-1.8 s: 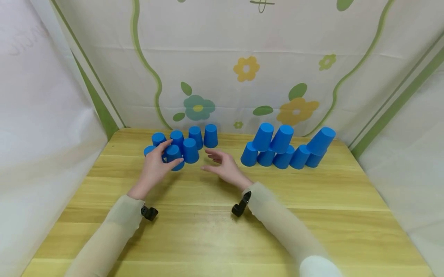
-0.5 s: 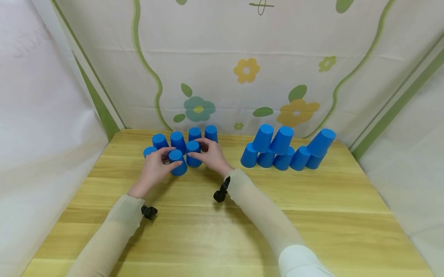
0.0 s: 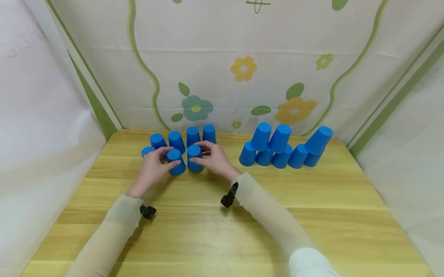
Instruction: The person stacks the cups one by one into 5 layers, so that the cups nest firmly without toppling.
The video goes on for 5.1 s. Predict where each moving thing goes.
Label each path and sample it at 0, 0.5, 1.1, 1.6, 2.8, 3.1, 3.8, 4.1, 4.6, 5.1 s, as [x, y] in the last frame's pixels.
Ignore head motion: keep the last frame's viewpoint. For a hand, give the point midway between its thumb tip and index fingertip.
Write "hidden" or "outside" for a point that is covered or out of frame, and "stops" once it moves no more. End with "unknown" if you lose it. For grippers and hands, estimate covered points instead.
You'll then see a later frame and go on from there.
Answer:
blue plastic cup: [195, 158] [205, 168] [224, 168] [245, 170] [306, 158] [307, 149] [301, 141] stops
blue plastic cup: [176, 162] [175, 162] [176, 162] [176, 162] [176, 162] [176, 162] [175, 163] [175, 163] [176, 162] [189, 154]
left hand: [174, 156] [174, 156] [175, 156] [175, 156] [174, 156] [174, 156] [174, 156] [174, 156] [174, 156] [189, 147]
right hand: [191, 153] [202, 163] [223, 163] [247, 164] [314, 152] [316, 141] [308, 131] [307, 131] [306, 131] [310, 136]

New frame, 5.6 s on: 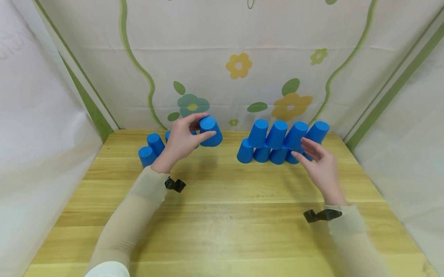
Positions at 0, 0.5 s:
blue plastic cup: [211, 132] [238, 111]
left hand: [211, 123] [241, 101]
right hand: [300, 146] [259, 166]

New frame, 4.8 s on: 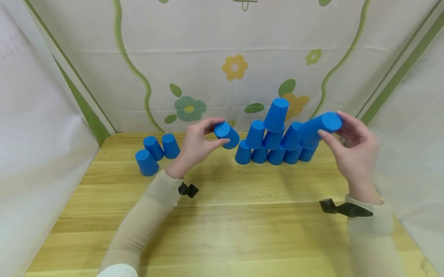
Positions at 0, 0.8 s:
blue plastic cup: [320, 128] [331, 116]
blue plastic cup: [227, 135] [297, 114]
left hand: [226, 130] [300, 106]
right hand: [332, 122] [344, 108]

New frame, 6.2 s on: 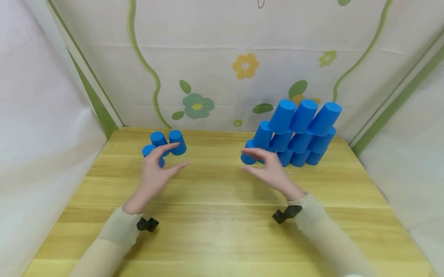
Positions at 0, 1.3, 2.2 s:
blue plastic cup: [150, 153] [161, 158] [183, 153]
blue plastic cup: [178, 142] [173, 145] [221, 161]
left hand: [181, 154] [156, 156] [178, 152]
right hand: [242, 159] [167, 140] [219, 157]

